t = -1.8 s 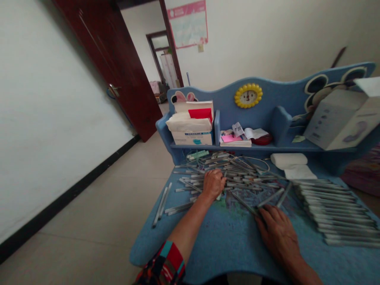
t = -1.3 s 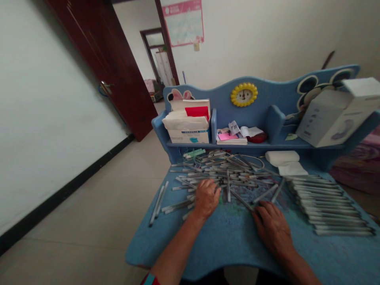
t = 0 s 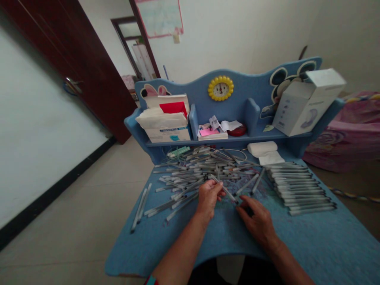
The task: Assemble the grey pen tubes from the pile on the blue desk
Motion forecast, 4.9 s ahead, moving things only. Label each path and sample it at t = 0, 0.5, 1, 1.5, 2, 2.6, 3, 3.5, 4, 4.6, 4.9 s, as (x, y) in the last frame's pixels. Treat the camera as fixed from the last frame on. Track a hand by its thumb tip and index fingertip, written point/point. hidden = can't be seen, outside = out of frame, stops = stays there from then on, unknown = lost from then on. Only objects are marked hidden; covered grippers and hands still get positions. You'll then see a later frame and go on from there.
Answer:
grey pen tube: (225, 190) (226, 193) (231, 192) (231, 193) (231, 191) (226, 192) (224, 190) (216, 191) stops
grey pen tube: (213, 184) (213, 184) (213, 184) (217, 180) (212, 179) (220, 183) (225, 186) stops
left hand: (223, 183)/(223, 187) (227, 189)/(227, 193) (231, 202)/(233, 204) (225, 193)/(221, 189) (208, 190)/(209, 187) (228, 187)/(230, 191) (224, 185)/(226, 188) (216, 186)/(218, 190) stops
right hand: (241, 207)/(239, 199) (237, 211)/(237, 211) (239, 211)/(241, 212) (238, 210)/(241, 211) (239, 209)/(241, 210) (235, 212)/(237, 212) (235, 212)/(233, 211) (229, 211)/(229, 210) (227, 207)/(226, 211) stops

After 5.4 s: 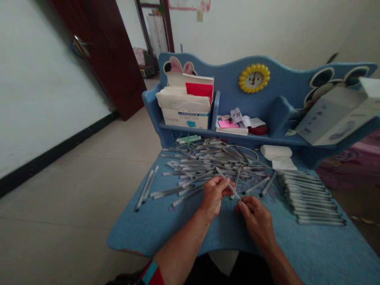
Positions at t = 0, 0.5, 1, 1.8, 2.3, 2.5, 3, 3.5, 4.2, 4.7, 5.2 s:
grey pen tube: (229, 184) (229, 184) (228, 183) (221, 179) (210, 172) (223, 179) (259, 193) hidden hidden hidden hidden
grey pen tube: (236, 182) (236, 182) (236, 182) (236, 182) (236, 182) (236, 182) (236, 182) (236, 182) (232, 171) (242, 171) (228, 171)
grey pen tube: (268, 184) (268, 184) (268, 184) (268, 184) (268, 184) (268, 184) (268, 184) (270, 178) (255, 182) (257, 185) (258, 190)
grey pen tube: (256, 185) (256, 185) (256, 185) (256, 185) (256, 185) (256, 185) (256, 185) (266, 178) (225, 175) stops
thin dark pen refill: hidden hidden hidden (239, 198) (250, 201) (258, 198) (275, 195) hidden hidden hidden hidden
left hand: (229, 179)/(229, 183) (230, 178)/(230, 183) (229, 178)/(229, 182) (222, 174)/(222, 178) (213, 167)/(212, 169) (227, 175)/(225, 175) (260, 202)/(261, 206) (271, 193)/(269, 192) (237, 179)/(235, 178) (232, 184)/(230, 188) (236, 189)/(233, 191)
right hand: (239, 202)/(240, 204) (240, 202)/(241, 204) (241, 200)/(238, 204) (247, 203)/(247, 204) (262, 212)/(263, 212) (272, 215)/(274, 214) (286, 214)/(287, 213) (278, 207)/(275, 206) (258, 183)/(255, 184) (257, 186)/(254, 182) (234, 194)/(232, 187)

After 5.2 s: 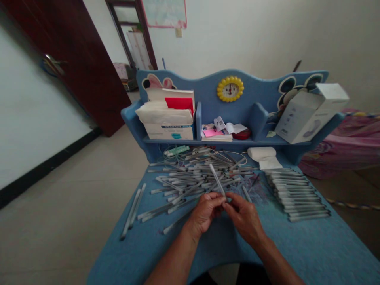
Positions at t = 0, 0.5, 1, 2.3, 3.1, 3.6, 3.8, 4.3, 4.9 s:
grey pen tube: (217, 181) (211, 192) (212, 192) (210, 191) (209, 189) (181, 182) (200, 188) (229, 212) (231, 207)
left hand: (227, 199)/(225, 202) (214, 189)/(214, 189) (215, 189)/(214, 191) (210, 185)/(210, 188) (211, 186)/(212, 188) (190, 178)/(189, 181) (203, 183)/(203, 188) (233, 216)/(232, 221) (238, 210)/(235, 222)
right hand: (226, 204)/(223, 197) (227, 207)/(225, 216) (226, 210)/(230, 212) (229, 205)/(231, 207) (236, 201)/(233, 198) (248, 208)/(246, 212) (252, 208)/(252, 209) (240, 199)/(241, 209) (243, 188)/(245, 198)

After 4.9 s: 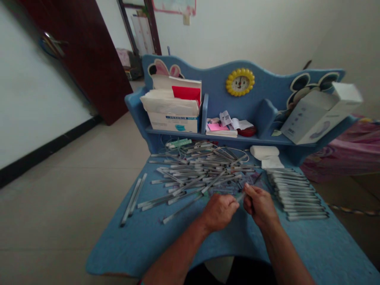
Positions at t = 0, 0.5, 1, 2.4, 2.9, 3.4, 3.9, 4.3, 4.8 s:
grey pen tube: (236, 201) (234, 203) (226, 218) (220, 187) (229, 185) stops
grey pen tube: (252, 194) (252, 194) (252, 194) (252, 208) (243, 191) (224, 188) (186, 171) (212, 193) (221, 210)
left hand: (239, 205)/(235, 216) (239, 207)/(236, 219) (228, 229)/(226, 244) (220, 183)/(222, 185) (227, 200)/(228, 198) (219, 181)/(219, 181) (193, 160)/(194, 165) (222, 178)/(221, 182) (236, 201)/(232, 206)
right hand: (245, 184)/(246, 194) (244, 187)/(245, 197) (278, 190)/(280, 197) (251, 189)/(249, 190) (249, 184)/(248, 195) (234, 205)/(239, 218) (215, 231)/(223, 248) (244, 196)/(245, 195) (238, 186)/(240, 202)

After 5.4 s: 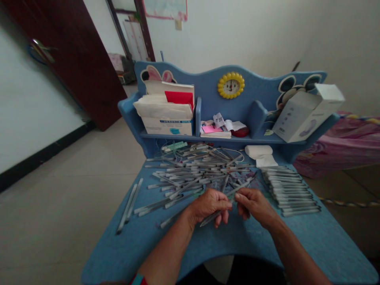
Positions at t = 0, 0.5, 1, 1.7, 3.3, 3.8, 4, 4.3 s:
grey pen tube: (224, 185) (224, 185) (224, 185) (224, 185) (222, 183) (221, 188) (220, 191) (219, 194)
grey pen tube: (215, 214) (215, 214) (214, 215) (216, 214) hidden (227, 205) stops
left hand: (232, 207)/(230, 212) (232, 206)/(230, 212) (231, 208)/(230, 213) (230, 209)/(230, 214) (224, 198)/(222, 199) (219, 190)/(218, 187) (217, 190)/(217, 190) (224, 196)/(224, 198)
right hand: (235, 195)/(237, 203) (236, 193)/(238, 203) (235, 196)/(235, 200) (240, 201)/(241, 198) (254, 174)/(255, 178) (251, 177)/(250, 178) (255, 179)/(254, 180) (253, 181)/(249, 186)

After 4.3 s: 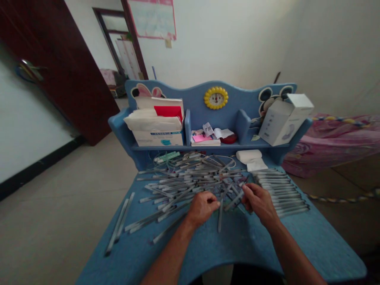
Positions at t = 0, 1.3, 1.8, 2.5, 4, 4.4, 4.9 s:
grey pen tube: (213, 203) (212, 213) (212, 214) (211, 216) (209, 219) (208, 218) (198, 213)
left hand: (218, 204)/(218, 207) (224, 214)/(222, 220) (223, 214)/(221, 218) (223, 216)/(221, 220) (222, 216)/(220, 223) (219, 214)/(219, 221) (210, 210)/(207, 216)
right hand: (244, 187)/(241, 191) (238, 195)/(241, 207) (237, 195)/(241, 209) (238, 203)/(237, 205) (237, 202)/(239, 208) (240, 202)/(238, 201) (246, 190)/(246, 191)

